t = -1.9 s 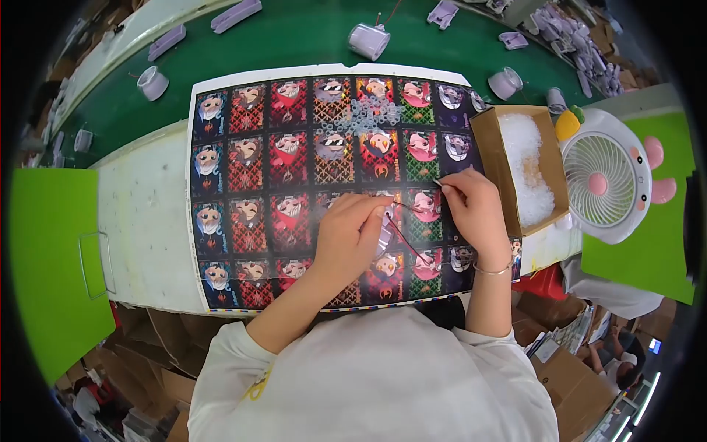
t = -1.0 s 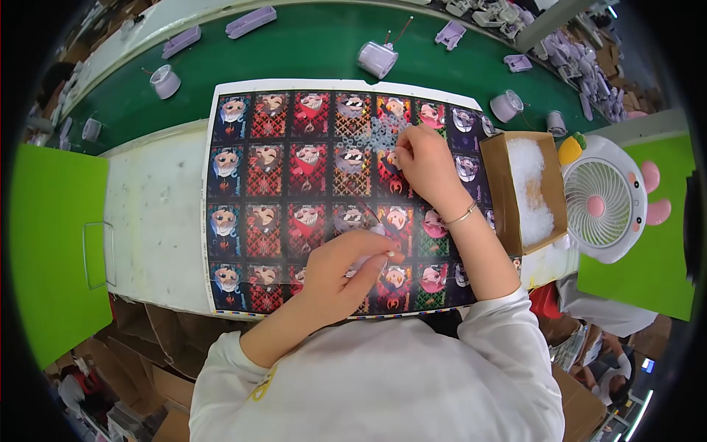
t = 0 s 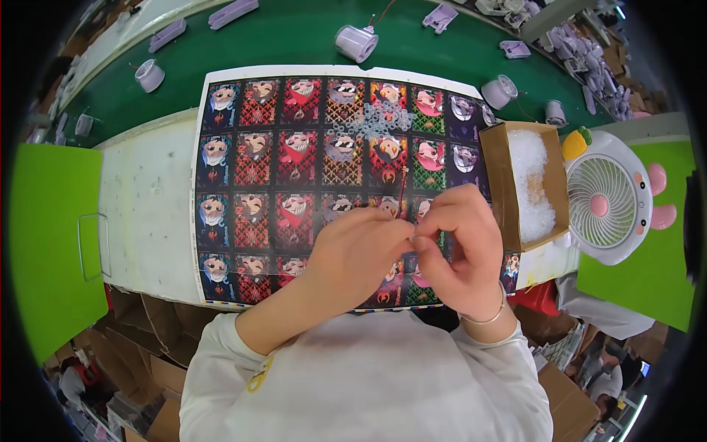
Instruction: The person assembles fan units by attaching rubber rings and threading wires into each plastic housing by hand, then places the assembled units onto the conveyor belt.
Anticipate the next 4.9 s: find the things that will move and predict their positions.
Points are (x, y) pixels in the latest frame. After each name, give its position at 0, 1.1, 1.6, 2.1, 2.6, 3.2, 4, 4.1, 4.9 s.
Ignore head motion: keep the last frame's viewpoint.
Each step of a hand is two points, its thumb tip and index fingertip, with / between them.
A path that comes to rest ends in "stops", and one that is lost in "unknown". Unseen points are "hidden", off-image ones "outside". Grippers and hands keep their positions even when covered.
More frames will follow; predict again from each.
lilac fan housing with wires: hidden (382, 250) (379, 253) (381, 247) (379, 247) (387, 249) (382, 244) (382, 245) (405, 33)
thin metal pick with blue handle: hidden (458, 212) (431, 224) (401, 235) (402, 230) (426, 204) (452, 173) (451, 179) (477, 187)
left hand: (409, 243)/(408, 233) (384, 231)/(389, 211) (381, 237)/(397, 215) (383, 229)/(396, 208) (386, 228)/(396, 210) (385, 233)/(394, 211) (381, 224)/(397, 212) (380, 223)/(397, 211) (308, 211)/(313, 188)
right hand: (422, 238)/(422, 229) (400, 227)/(395, 216) (416, 222)/(413, 207) (405, 244)/(413, 241) (405, 238)/(403, 231) (399, 216)/(398, 209) (455, 178)/(459, 173) (455, 183)/(460, 178) (396, 48)/(416, 19)

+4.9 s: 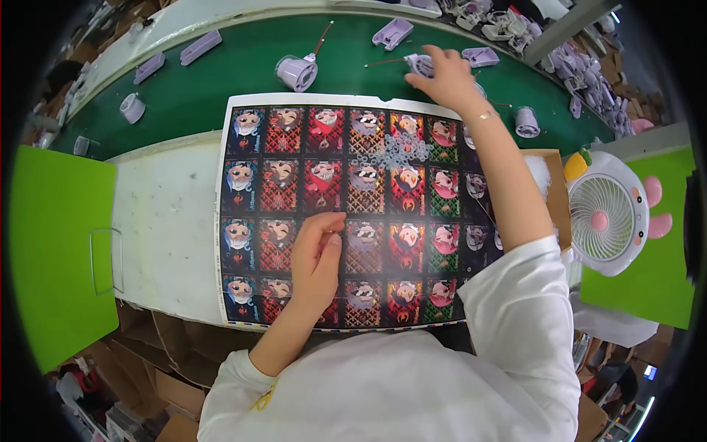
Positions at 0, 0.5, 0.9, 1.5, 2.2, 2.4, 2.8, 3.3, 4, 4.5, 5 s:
lilac fan housing with wires: (423, 66) (324, 88) stops
lilac fan housing with wires: (476, 92) (392, 176) (397, 239) hidden hidden hidden (406, 255) (406, 257) (406, 253) stops
left hand: (336, 238)/(341, 216) (356, 227)/(368, 202) (396, 257)/(397, 246) (423, 277)/(426, 265) (433, 289)/(436, 270) (421, 272)/(427, 258) (397, 253)/(407, 229) (392, 252)/(408, 227) (391, 250)/(405, 225) (393, 246)/(401, 222) (391, 244)/(399, 221)
right hand: (413, 79)/(430, 50) (407, 207)/(393, 185) (412, 174)/(419, 169) (449, 281)/(456, 273) (435, 293)/(451, 284) (438, 278)/(455, 275) (430, 242)/(424, 236) (439, 240)/(437, 229) (418, 265)/(420, 264) (415, 258)/(412, 246) (413, 252)/(410, 244)

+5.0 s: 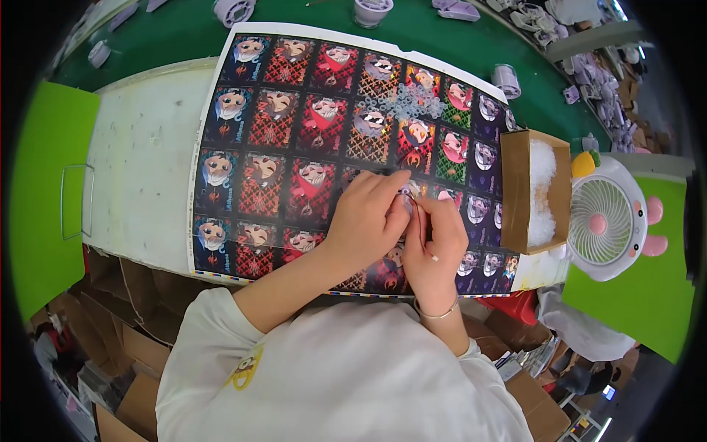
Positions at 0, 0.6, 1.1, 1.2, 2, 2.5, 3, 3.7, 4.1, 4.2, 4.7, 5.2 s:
lilac fan housing with wires: (409, 206) (407, 213) (392, 214) (387, 211) hidden hidden hidden (410, 210) (412, 210) (413, 209) (411, 212) (412, 215)
thin metal pick with blue handle: hidden (437, 197) (476, 194) (476, 194) (476, 194) (476, 194) (476, 194) (476, 194) (465, 185) (465, 184) (451, 178) (432, 170)
left hand: (393, 198)/(405, 174) (395, 194)/(410, 179) (370, 195)/(385, 176) (354, 196)/(367, 179) (383, 226)/(407, 207) (402, 234)/(423, 203) (414, 221)/(433, 197) (397, 196)/(411, 177) (391, 194)/(411, 175) (392, 194)/(413, 176) (400, 193)/(410, 175) (403, 192)/(411, 183)
right hand: (417, 210)/(416, 200) (456, 195)/(451, 191) (405, 232)/(403, 202) (415, 198)/(408, 176) (434, 201)/(446, 203) (430, 232)/(447, 229) (444, 220)/(451, 212) (416, 202)/(417, 189) (463, 192)/(466, 186) (465, 195)/(468, 192) (420, 209)/(423, 199) (440, 177)/(439, 173)

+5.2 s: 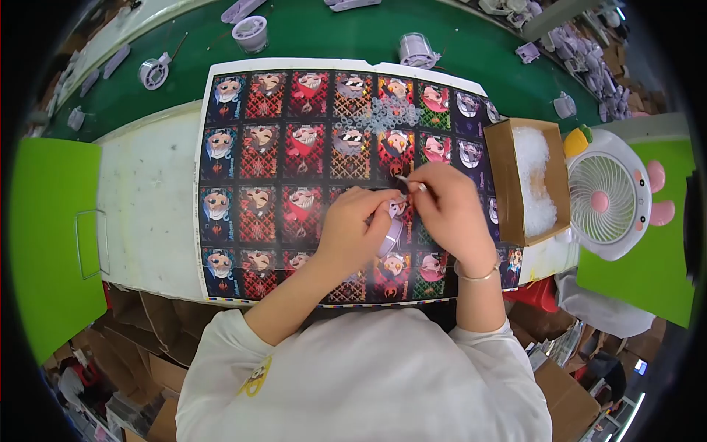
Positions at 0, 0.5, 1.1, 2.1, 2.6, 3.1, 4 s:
lilac fan housing with wires: (391, 227) (383, 215) (448, 39) stops
lilac fan housing with wires: (418, 51) (418, 51) (395, 45) (375, 220) hidden hidden (384, 240)
thin metal pick with blue handle: (405, 180) (479, 178) stops
left hand: (385, 204)/(393, 194) (376, 201)/(386, 177) (345, 221)/(358, 208) (387, 236)/(392, 220) (408, 260)/(409, 246) (410, 260)/(426, 231) (381, 232)/(393, 210)
right hand: (419, 184)/(418, 181) (379, 244)/(392, 189) (392, 44)/(411, 22) (430, 114)/(426, 104) (426, 257)/(430, 244) (422, 260)/(425, 249) (401, 224)/(396, 216)

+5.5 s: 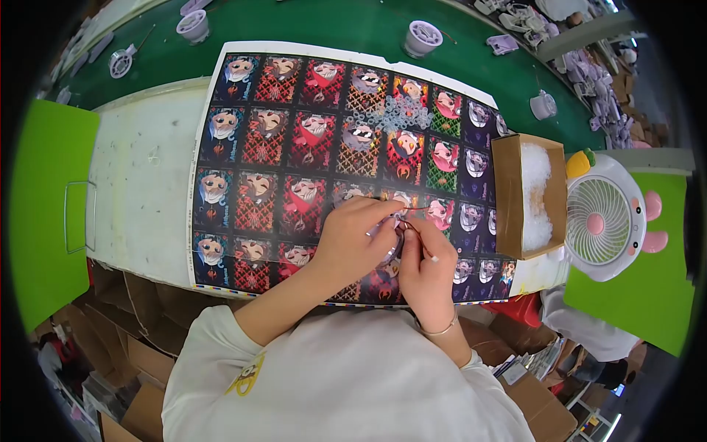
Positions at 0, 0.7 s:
right hand: (408, 237)/(406, 223) (446, 210)/(444, 210)

